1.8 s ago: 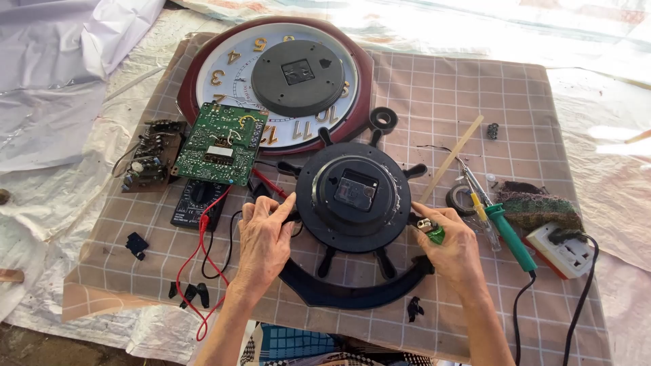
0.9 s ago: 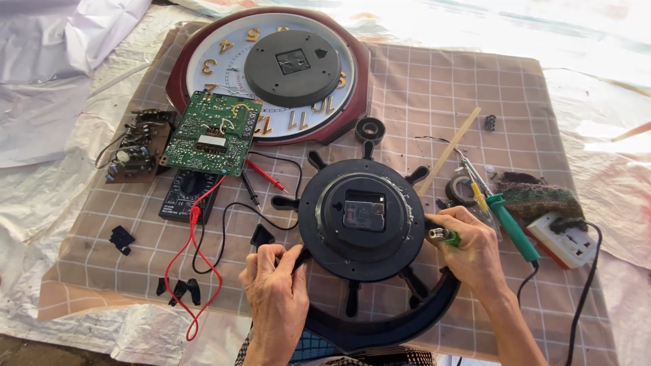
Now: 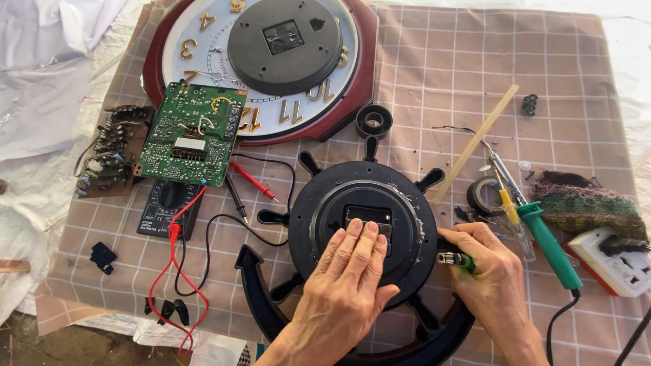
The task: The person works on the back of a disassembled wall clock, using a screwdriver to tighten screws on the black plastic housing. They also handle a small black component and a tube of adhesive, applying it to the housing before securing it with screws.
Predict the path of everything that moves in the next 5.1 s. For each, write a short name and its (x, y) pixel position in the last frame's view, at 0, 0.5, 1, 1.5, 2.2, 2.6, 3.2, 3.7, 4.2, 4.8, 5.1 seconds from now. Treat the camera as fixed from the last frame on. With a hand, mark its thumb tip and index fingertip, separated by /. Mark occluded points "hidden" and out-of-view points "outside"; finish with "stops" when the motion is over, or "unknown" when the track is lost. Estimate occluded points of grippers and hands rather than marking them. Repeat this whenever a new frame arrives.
black anchor and ship-wheel clock frame: (381, 356) (364, 364) outside outside stops
round black clock back housing: (362, 226) (360, 235) (367, 255) stops
square black clock movement: (368, 222) (366, 222) (370, 227) (374, 225) (366, 237) (366, 237) (366, 237) (366, 237) (376, 238) (379, 230) (374, 226)
green lighter: (457, 260) (456, 259) (464, 264) (557, 323) (501, 291) (501, 317) stops
small white tube piece: hidden hidden hidden hidden hidden hidden (501, 263) (499, 268) (506, 277) stops
left hand: (401, 287)/(384, 236) (389, 275)/(382, 239) (391, 290)/(386, 249) (384, 277)/(391, 243) (314, 293)/(319, 265) (248, 312)/(248, 288) (250, 308)/(248, 285) (316, 280)/(318, 262) (369, 265)/(383, 228) (376, 253)/(383, 218) (366, 240)/(375, 211)
right hand: (460, 264)/(439, 230) (458, 259)/(437, 230) (445, 261)/(446, 229) (523, 313)/(538, 293) (504, 302)/(515, 282) (480, 248)/(481, 242) (518, 264)/(505, 264) (516, 270)/(507, 268) (521, 279)/(512, 275) stops

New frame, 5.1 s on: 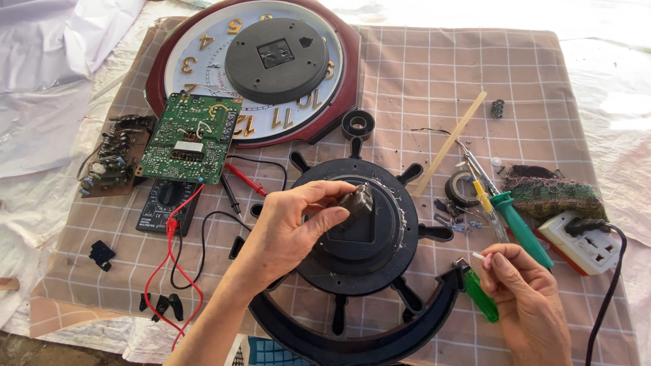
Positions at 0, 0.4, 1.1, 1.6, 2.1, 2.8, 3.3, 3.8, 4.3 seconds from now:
square black clock movement: (356, 205) (348, 206) (354, 210) (351, 207) (340, 201) (340, 201) (368, 216) (366, 220) (358, 212)
left hand: (348, 214)/(356, 190) (335, 200)/(351, 189) (329, 191)/(353, 199) (327, 189)/(349, 199) (317, 190)/(339, 186) (321, 211)/(328, 188) (362, 231)/(372, 210) (345, 225)/(368, 211) (364, 247)/(361, 210)
right hand: (494, 256)/(485, 254) (494, 258)/(485, 256) (491, 258)/(483, 256) (492, 258)/(484, 256) (499, 248)/(490, 254) (378, 222)/(353, 204) (443, 250)/(427, 229) (429, 251)/(414, 224) (397, 245)/(371, 222)

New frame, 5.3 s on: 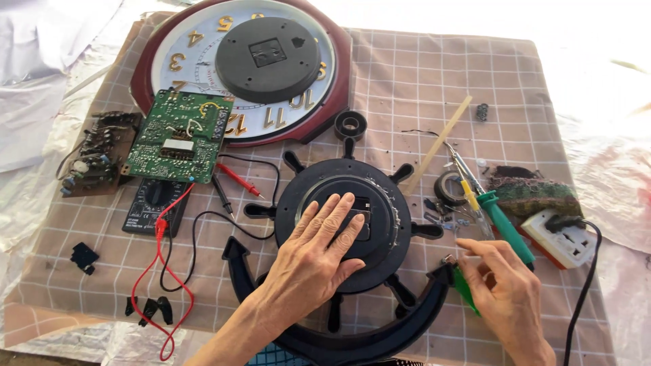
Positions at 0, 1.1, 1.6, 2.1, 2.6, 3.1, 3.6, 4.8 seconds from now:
black anchor and ship-wheel clock frame: (334, 345) (334, 345) (334, 345) (334, 345) (334, 345) (338, 346) (337, 332) (335, 325)
round black clock back housing: (348, 222) (348, 222) (348, 222) (348, 222) (348, 222) (345, 223) (350, 213) (349, 206)
square black clock movement: (357, 218) (351, 216) (351, 216) (351, 216) (351, 216) (353, 217) (359, 204) (355, 199)
right hand: (461, 260)/(458, 241) (455, 257)/(457, 240) (455, 254)/(456, 237) (458, 254)/(458, 237) (469, 252)/(470, 235) (449, 271)/(451, 255) (448, 266)/(453, 249) (502, 259)/(501, 244)

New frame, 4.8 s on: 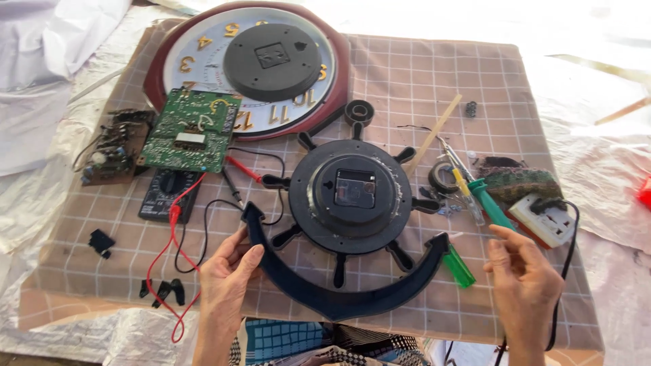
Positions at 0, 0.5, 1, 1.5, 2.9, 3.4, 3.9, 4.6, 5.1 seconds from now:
left hand: (259, 246)/(251, 225) (255, 242)/(248, 222) (256, 247)/(247, 228) (218, 244)/(211, 228) (310, 244)/(309, 234) (286, 197)/(283, 171) stops
right hand: (490, 241)/(490, 228) (478, 226)/(475, 215) (455, 210)/(446, 205) (457, 212)/(449, 203) (425, 231)/(422, 226) (412, 210)/(409, 212) (406, 207)/(407, 209) (407, 207)/(406, 209) (414, 205)/(409, 205)

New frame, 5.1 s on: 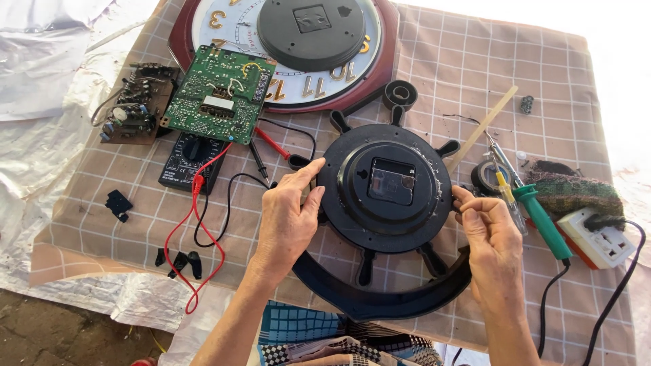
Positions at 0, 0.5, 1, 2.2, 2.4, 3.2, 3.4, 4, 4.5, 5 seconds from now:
small silver screw: hidden hidden hidden (420, 227) (385, 240) hidden hidden hidden hidden (367, 234)
left hand: (321, 189)/(321, 160) (319, 188)/(323, 159) (314, 188)/(322, 162) (329, 234)/(350, 228) (336, 237)/(348, 228) (328, 233)/(349, 225) (328, 232)/(348, 224) (331, 234)/(348, 226) (332, 232)/(348, 227) (326, 234)/(350, 226)
right hand: (467, 211)/(460, 209) (464, 210)/(458, 209) (461, 212)/(457, 211) (420, 232)/(425, 223) (389, 240)/(390, 239) (365, 235)/(364, 233) (366, 235)/(366, 235) (370, 234)/(370, 236) (363, 232)/(364, 233) (457, 231)/(459, 221)

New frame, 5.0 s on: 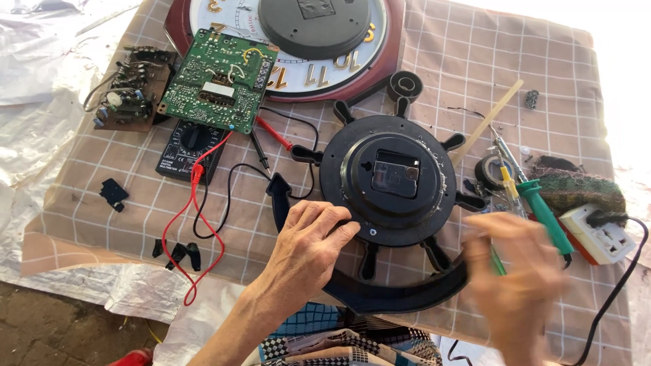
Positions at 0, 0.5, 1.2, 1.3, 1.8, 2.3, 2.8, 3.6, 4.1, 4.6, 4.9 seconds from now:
round black clock back housing: (388, 180) (388, 180) (389, 183) (388, 183) (394, 181) (394, 183) (400, 176) (389, 184) stops
square black clock movement: (395, 175) (395, 175) (395, 177) (394, 178) (403, 171) (403, 170) (412, 168) (397, 179) stops
small silver screw: (372, 232) (372, 232) (373, 234) (373, 235) (385, 230) (384, 230) (389, 236) (377, 237) stops
left hand: (331, 232)/(356, 224) (372, 244)/(381, 198) (349, 173)/(327, 138) (346, 170)/(330, 139) (334, 150)/(327, 128) (333, 153)/(330, 131) (328, 152)/(325, 122) (329, 167)/(326, 144) (332, 172)/(325, 145) (333, 176)/(324, 142) (333, 180)/(322, 143)
right hand: (465, 231)/(468, 221) (532, 237)/(537, 228) (457, 224)/(474, 180) (458, 223)/(471, 180) (493, 205)/(487, 170) (496, 206)/(486, 175) (515, 211)/(503, 176) (484, 210)/(474, 184) (476, 211)/(471, 185) (470, 212)/(466, 185) (468, 213)/(467, 185)

